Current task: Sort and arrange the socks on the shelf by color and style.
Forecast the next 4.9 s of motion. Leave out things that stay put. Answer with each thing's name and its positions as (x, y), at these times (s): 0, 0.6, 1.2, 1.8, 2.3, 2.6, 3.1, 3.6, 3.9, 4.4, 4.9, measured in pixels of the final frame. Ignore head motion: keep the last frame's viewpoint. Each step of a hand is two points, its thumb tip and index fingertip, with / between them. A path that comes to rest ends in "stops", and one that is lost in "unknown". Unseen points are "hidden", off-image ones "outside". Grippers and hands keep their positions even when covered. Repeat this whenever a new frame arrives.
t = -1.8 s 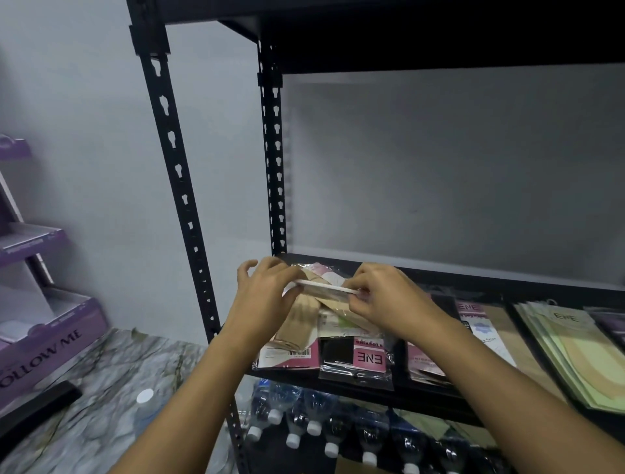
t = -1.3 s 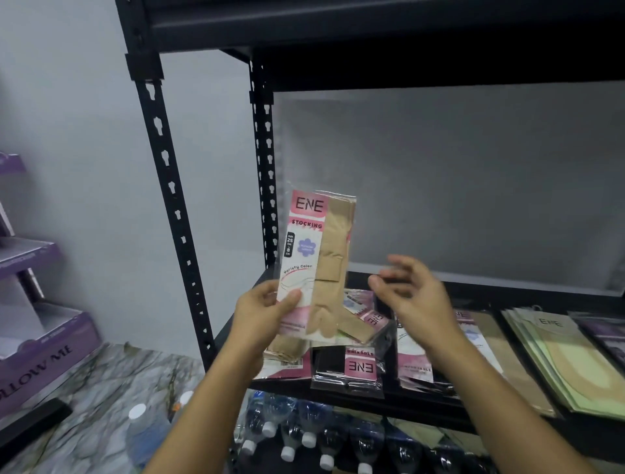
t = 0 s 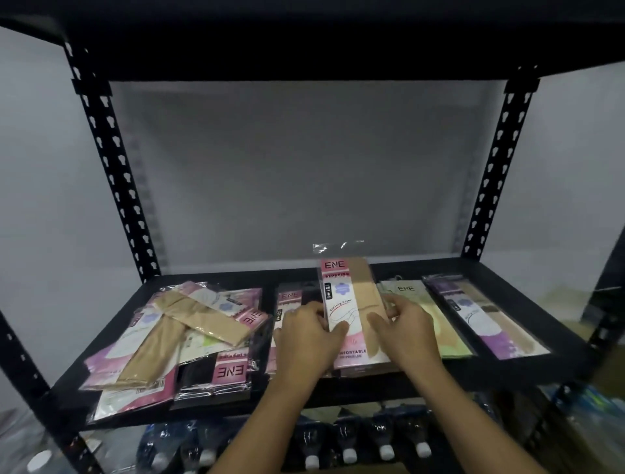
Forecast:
beige stockings pack with pink label: (352, 311) (354, 330) (365, 329) (365, 329) (365, 329) (365, 329) (365, 329) (365, 329) (365, 329) (365, 329) hidden
beige stockings pack with pink label: (210, 313) (210, 313) (210, 313) (210, 313) (194, 316) (193, 312) (189, 317) (193, 313) (196, 269) (229, 285) (343, 311)
left hand: (347, 318)/(332, 308) (353, 335)/(331, 333) (253, 315)/(240, 302) (165, 335)/(149, 320) (150, 345)/(120, 333) (155, 344)/(115, 335) (168, 297)/(161, 261) (197, 297)/(192, 293) (180, 274)/(180, 272) (221, 306)/(213, 288) (332, 311)/(319, 297)
right hand: (375, 312)/(379, 298) (374, 328)/(382, 333) (282, 317)/(289, 301) (210, 323)/(227, 301) (230, 314)/(248, 305) (225, 312)/(243, 295) (238, 305)/(235, 289) (248, 297)/(260, 258) (244, 291)/(267, 261) (258, 311)/(270, 294) (366, 318)/(372, 309)

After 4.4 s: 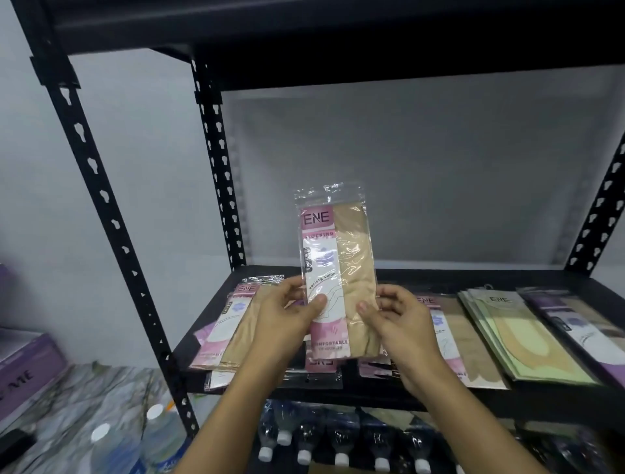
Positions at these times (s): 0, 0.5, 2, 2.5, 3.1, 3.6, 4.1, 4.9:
beige stockings pack with pink label: (338, 279) (440, 315) (459, 338) (459, 338) (459, 338) (459, 338) hidden hidden
beige stockings pack with pink label: (237, 327) (237, 327) (237, 327) (234, 328) (252, 289) (333, 290) (448, 304) (463, 334)
left hand: (323, 298)/(315, 280) (428, 315)/(412, 299) (239, 322)/(224, 310) (238, 351)/(215, 348) (243, 331)/(231, 313) (320, 328)/(307, 301) (435, 334)/(420, 309) (449, 339)/(422, 325)
right hand: (357, 306)/(368, 291) (465, 325)/(471, 317) (313, 322)/(321, 315) (245, 344)/(266, 343) (278, 323)/(286, 301) (358, 324)/(363, 302) (475, 337)/(480, 319) (501, 341)/(507, 333)

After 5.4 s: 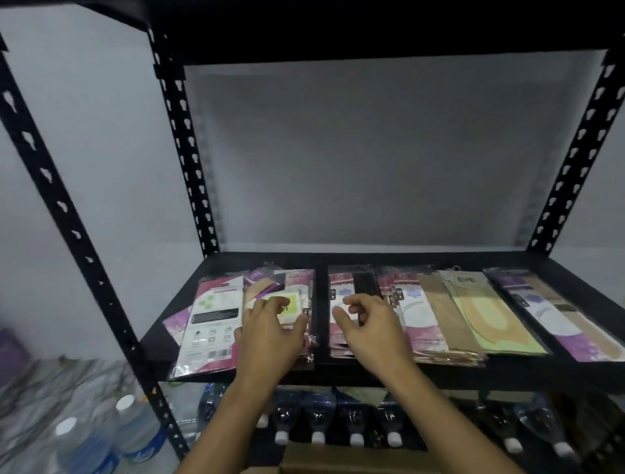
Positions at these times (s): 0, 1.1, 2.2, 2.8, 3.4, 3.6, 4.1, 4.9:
black stockings pack with pink label: (212, 324) (191, 323) (242, 299) (249, 299) (287, 299) (324, 292) (357, 305) (358, 303)
left hand: (304, 309)/(287, 298) (195, 335)/(184, 312) (222, 303)/(211, 282) (243, 308)/(228, 282) (275, 313)/(261, 277) (313, 299)/(304, 271) (349, 305)/(338, 300) (296, 306)/(286, 291)
right hand: (335, 306)/(342, 297) (254, 332)/(241, 295) (257, 293)/(252, 293) (273, 295)/(270, 293) (309, 309)/(319, 286) (346, 297)/(352, 284) (377, 305)/(383, 312) (343, 299)/(351, 283)

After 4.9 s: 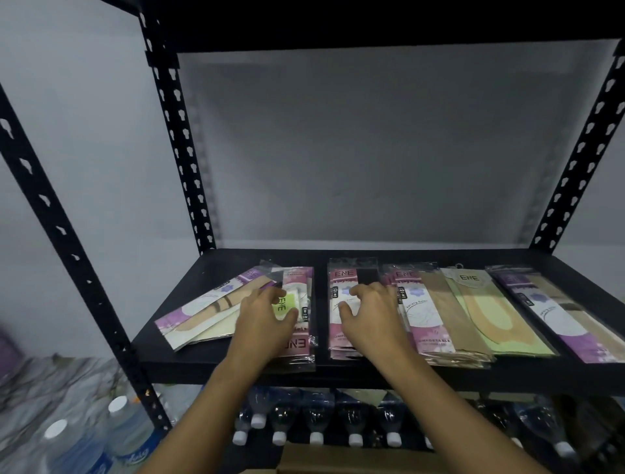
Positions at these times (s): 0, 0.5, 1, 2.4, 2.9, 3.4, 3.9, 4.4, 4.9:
beige stockings pack with purple label: (213, 307) (226, 299) (219, 299) (313, 276) (496, 293) (555, 303) (551, 311) (530, 295) (530, 295)
left hand: (295, 306)/(284, 290) (195, 306)/(181, 287) (200, 315)/(184, 306) (294, 320)/(276, 281) (505, 320)/(486, 289) (580, 318)/(545, 306) (588, 327)/(545, 313) (523, 296)/(497, 278) (328, 310)/(314, 288)
right hand: (344, 298)/(352, 281) (275, 306)/(287, 289) (234, 315)/(242, 303) (341, 306)/(348, 290) (551, 319)/(555, 302) outside/(621, 305) (621, 328)/(615, 321) (543, 308)/(545, 298) (381, 311)/(387, 292)

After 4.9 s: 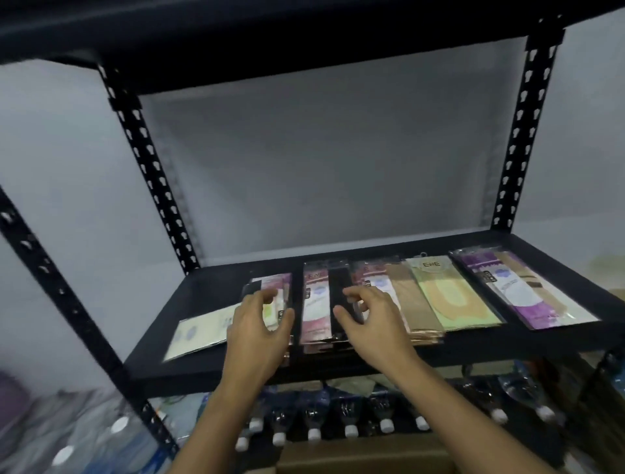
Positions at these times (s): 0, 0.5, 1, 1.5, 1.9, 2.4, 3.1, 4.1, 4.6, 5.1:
green pack of gray liner socks: (210, 328) (245, 321) (238, 320) (207, 302) (221, 314) (260, 292) (443, 274) (449, 291) stops
black stockings pack with pink label: (273, 291) (273, 291) (273, 291) (273, 291) (273, 291) (273, 291) (273, 291) (273, 291) (273, 291) (241, 323)
left hand: (291, 309)/(278, 291) (195, 353)/(192, 322) (186, 346)/(190, 334) (154, 338)/(166, 332) (175, 349)/(182, 337) (233, 323)/(224, 303) (441, 283)/(426, 282) (401, 276)/(382, 269) (265, 315)/(250, 306) (256, 337)/(234, 326)
right hand: (336, 303)/(342, 286) (247, 328)/(252, 303) (244, 324)/(241, 306) (211, 315)/(225, 295) (222, 329)/(221, 318) (275, 307)/(277, 292) (483, 279)/(479, 271) (450, 285)/(453, 278) (306, 300)/(312, 287) (267, 328)/(278, 324)

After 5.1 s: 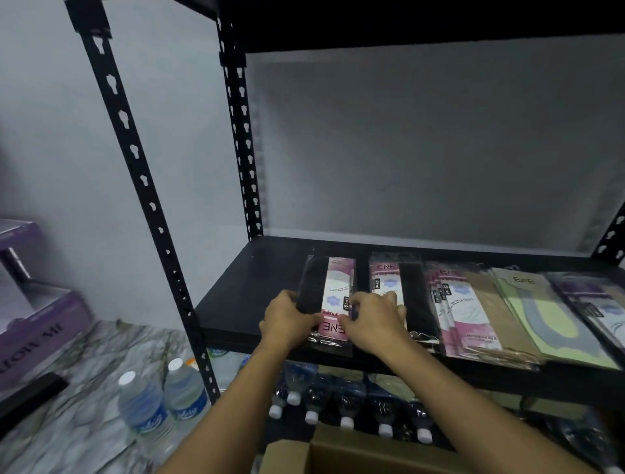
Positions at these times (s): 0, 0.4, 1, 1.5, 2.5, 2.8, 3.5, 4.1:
black stockings pack with pink label: (327, 298) (291, 296) (289, 274) (308, 264) (404, 295) stops
beige stockings pack with purple label: hidden (318, 307) (318, 307) (318, 307) (318, 307) (318, 307) (326, 296) (257, 306)
left hand: (325, 315)/(301, 299) (270, 304)/(285, 276) (245, 265)/(210, 207) (289, 297)/(279, 268) (386, 298)/(379, 293) (385, 291)/(377, 288) (325, 314)/(295, 300) (232, 291)/(245, 277)
right hand: (339, 309)/(349, 307) (331, 271)/(336, 247) (319, 268)/(318, 265) (331, 268)/(337, 258) (426, 298)/(431, 304) (429, 291)/(433, 297) (354, 284)/(357, 274) (290, 288)/(288, 252)

